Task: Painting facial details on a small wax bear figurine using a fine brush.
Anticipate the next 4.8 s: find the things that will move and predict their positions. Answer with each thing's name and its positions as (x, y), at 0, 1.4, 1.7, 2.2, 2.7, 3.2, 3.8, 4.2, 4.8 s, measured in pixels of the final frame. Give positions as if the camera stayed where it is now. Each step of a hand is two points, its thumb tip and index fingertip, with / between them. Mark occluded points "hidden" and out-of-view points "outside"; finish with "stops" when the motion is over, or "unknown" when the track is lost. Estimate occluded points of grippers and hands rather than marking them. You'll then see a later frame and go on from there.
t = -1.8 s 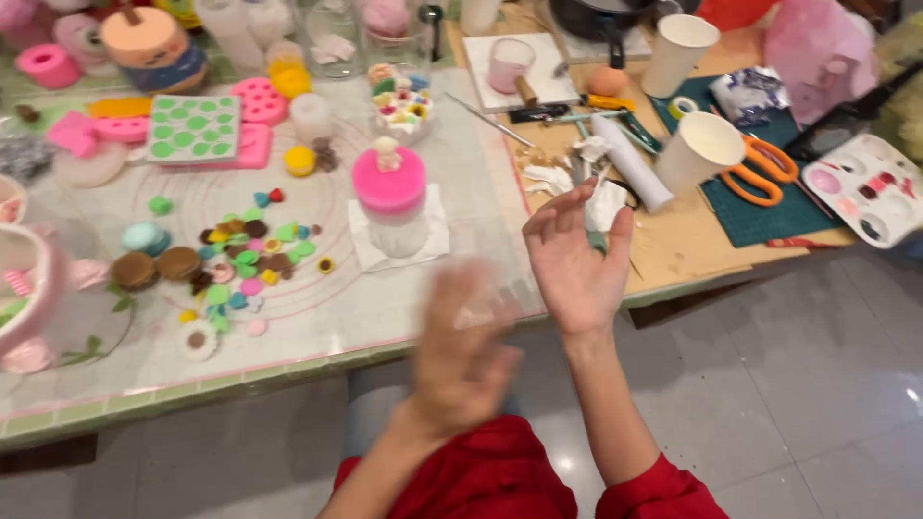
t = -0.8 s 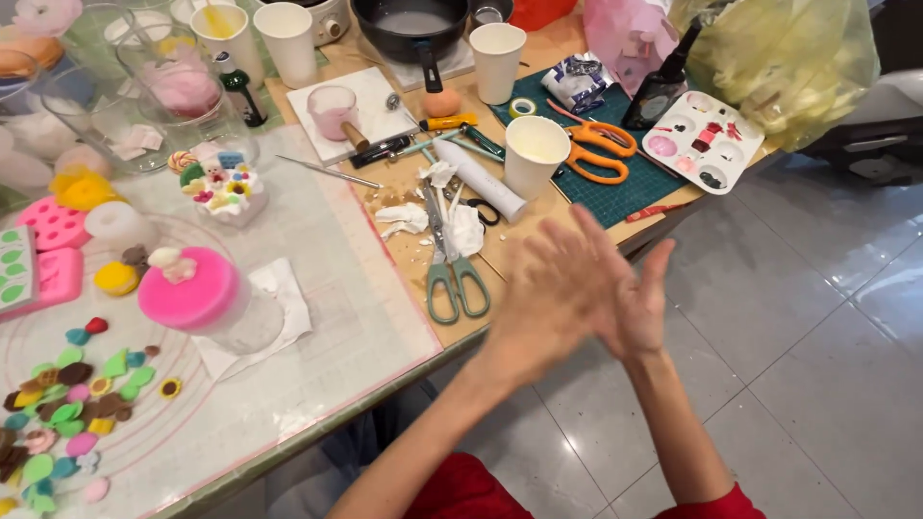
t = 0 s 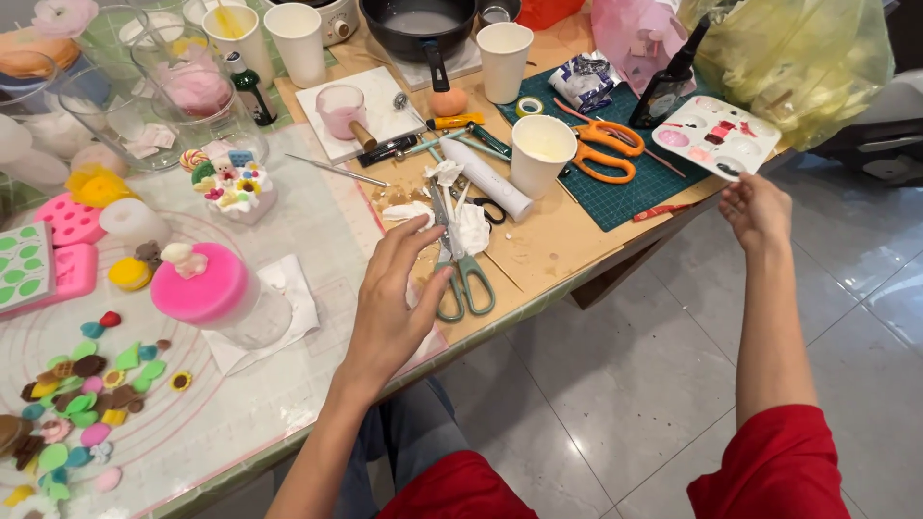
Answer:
white paint palette: (717, 137) (579, 246) (580, 244) (555, 249) (532, 243) stops
white paper cup with pale wax: (541, 154) (494, 122) (478, 134) stops
left hand: (448, 273)/(438, 230) (507, 149)/(454, 70) (529, 188)/(539, 160) (499, 231)/(514, 210) (296, 377)/(285, 360) (232, 393)/(231, 384) (301, 395)/(296, 379) stops
right hand: (740, 175)/(736, 180) (638, 295)/(625, 283) (639, 294)/(625, 283) (613, 301)/(601, 288) (612, 278)/(613, 269) (440, 318)/(438, 305) (407, 315)/(404, 304) (413, 308)/(411, 299) (413, 165)/(398, 147)

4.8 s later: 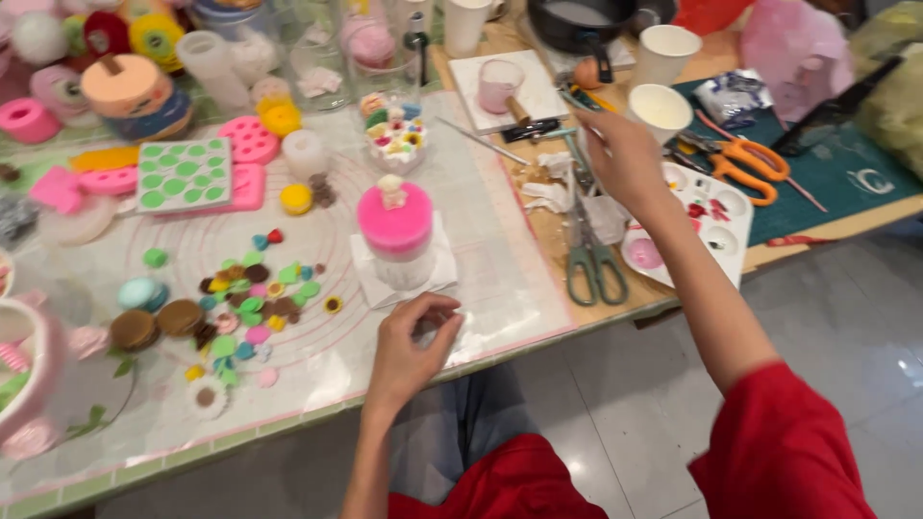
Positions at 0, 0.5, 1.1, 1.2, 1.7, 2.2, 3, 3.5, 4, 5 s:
black paint tube: (529, 130) (529, 130) (519, 140) (525, 137) (554, 224) (561, 309) (548, 322) (271, 152) (257, 119) (298, 132)
small black tube cap: hidden hidden hidden hidden hidden hidden hidden (255, 82) (246, 75) (295, 95)
left hand: (459, 321)/(454, 308) (447, 312)/(443, 298) (443, 313)/(440, 303) (443, 312)/(439, 301) (463, 299)/(455, 273) (538, 316)/(541, 299) (547, 315)/(546, 334) (220, 118)/(298, 144) (215, 97)/(281, 118) (266, 107)/(317, 135)
right hand: (587, 139)/(578, 119) (548, 125)/(545, 116) (545, 151)/(554, 131) (550, 151)/(557, 133) (579, 245)/(584, 219) (575, 312)/(589, 311) (565, 307)/(576, 315) (553, 30)/(550, 28) (511, 28)/(513, 35) (498, 33)/(513, 39)

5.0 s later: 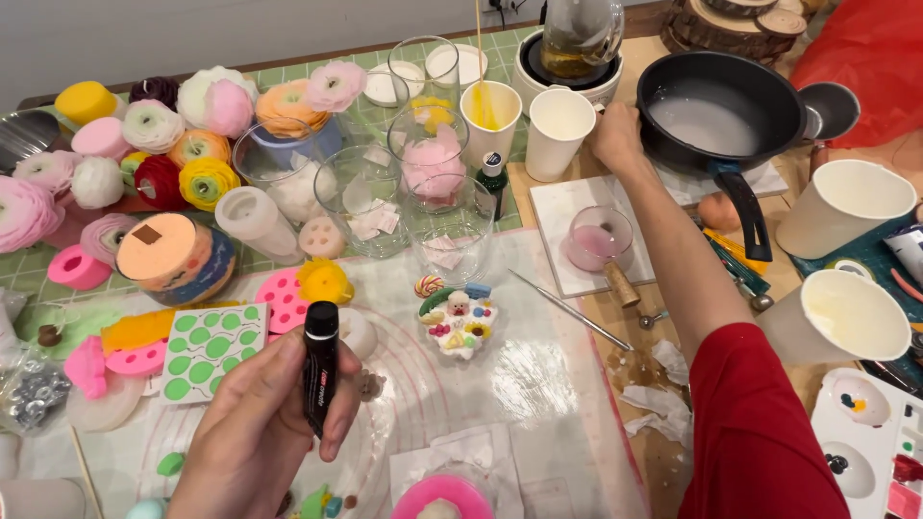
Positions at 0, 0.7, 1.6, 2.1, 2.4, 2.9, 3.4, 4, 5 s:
black paint tube: (320, 375) (333, 400) outside outside outside outside outside outside hidden
small black tube cap: (322, 316) (339, 341) outside outside outside outside outside hidden hidden
left hand: (281, 345)/(348, 362) (300, 364)/(362, 387) outside outside outside outside outside/(572, 507) outside (799, 444)/(787, 455)
right hand: (584, 120)/(602, 125) (601, 136)/(607, 121) outside outside outside outside outside outside/(617, 509) outside/(598, 494)

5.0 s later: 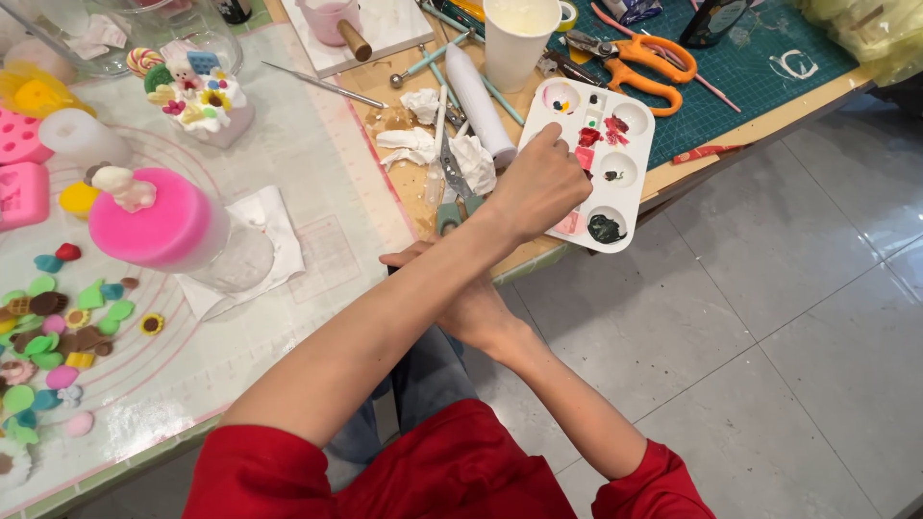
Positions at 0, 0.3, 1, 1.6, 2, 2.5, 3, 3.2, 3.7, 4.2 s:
black paint tube: hidden hidden hidden (460, 219) (450, 237) (406, 269) (414, 275) (410, 269) (411, 267) (449, 239)
small black tube cap: hidden hidden hidden (505, 222) (462, 247) (416, 282) (419, 283) (417, 276) (418, 275) hidden
left hand: (553, 187)/(546, 199) (555, 187)/(548, 203) (556, 179)/(553, 189) (456, 241)/(452, 228) (422, 269)/(415, 264) (380, 312)/(379, 297) (380, 323)/(381, 306) (376, 317)/(373, 306) (382, 317)/(384, 298) (388, 292)/(384, 287)
right hand: (404, 294)/(388, 257) (406, 296)/(389, 255) (424, 283)/(410, 244) (507, 238)/(505, 213) (460, 266)/(457, 238) (421, 275)/(416, 271) (418, 290)/(423, 283) (412, 288)/(407, 272) (405, 297)/(399, 275) (431, 237)/(448, 289)

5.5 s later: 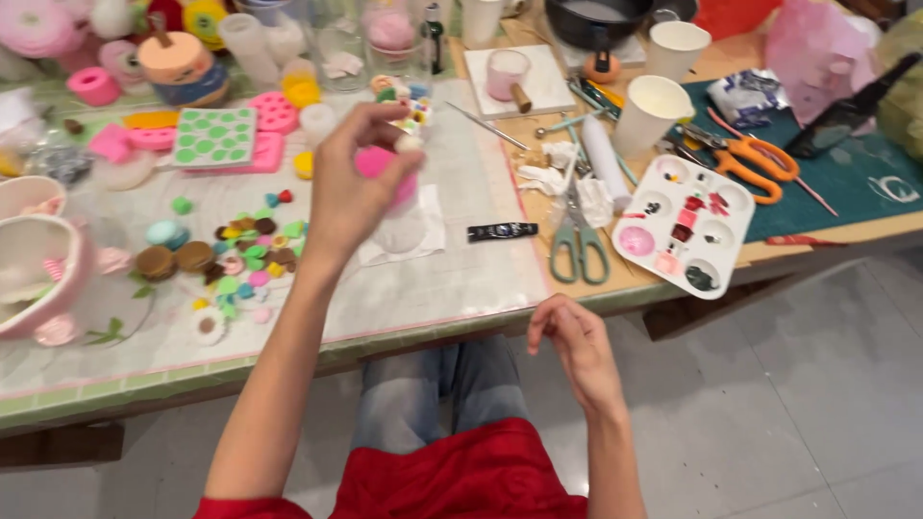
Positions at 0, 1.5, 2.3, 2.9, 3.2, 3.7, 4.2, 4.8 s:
small white wax bear figurine: (408, 147) (573, 311) (570, 310) (594, 309) (602, 302) (597, 301) (610, 299) (616, 299)
crumpled white tissue: (539, 179) (539, 179) (539, 179) (539, 179) (546, 175) (551, 171) (566, 164) (566, 164)
left hand: (417, 157)/(407, 113) (555, 331)/(580, 295) (539, 223)/(543, 209) (565, 213)/(560, 199) (527, 194)/(526, 174) (534, 196)/(531, 182) (536, 213)/(519, 201) (571, 183)/(539, 191)
right hand: (560, 308)/(536, 321) (595, 312)/(560, 300) (590, 317)/(558, 302) (611, 318)/(577, 297) (619, 311)/(590, 293) (615, 310)/(586, 290) (627, 306)/(599, 290) (632, 306)/(604, 290)

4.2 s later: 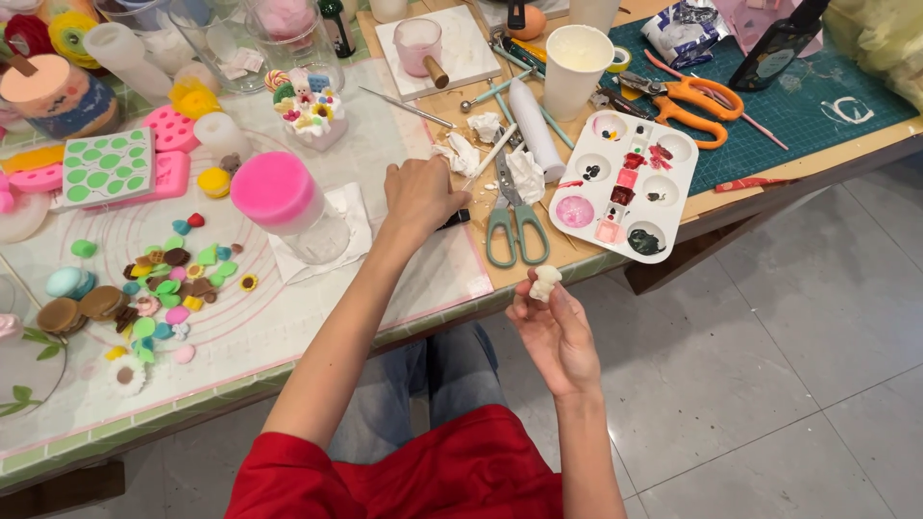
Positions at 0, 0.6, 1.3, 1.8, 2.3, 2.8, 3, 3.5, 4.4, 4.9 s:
small white wax bear figurine: (544, 283) (550, 282) (629, 290) (669, 273) (617, 265) (595, 273) (591, 279) (613, 283) (615, 283) (558, 309)
long wooden skewer: hidden hidden (542, 236) (550, 226) (488, 119) (454, 113) (528, 132) (620, 128) (510, 154) (385, 272)
thin white-handled brush: (492, 154) (497, 134) (487, 132) stops
left hand: (465, 198)/(444, 189) (495, 160)/(464, 174) (542, 210)/(550, 201) (532, 202)/(544, 198) (481, 127)/(491, 112) (443, 110)/(452, 94) (538, 129)/(544, 133) (632, 163)/(621, 170) (522, 153)/(546, 164) (495, 286)/(505, 281)
right hand: (559, 289)/(531, 275) (564, 289)/(537, 274) (642, 303)/(618, 280) (682, 287)/(662, 263) (629, 275)/(607, 254) (608, 283)/(583, 261) (604, 291)/(578, 266) (627, 299)/(603, 271) (628, 298)/(602, 261) (578, 321)/(546, 278)

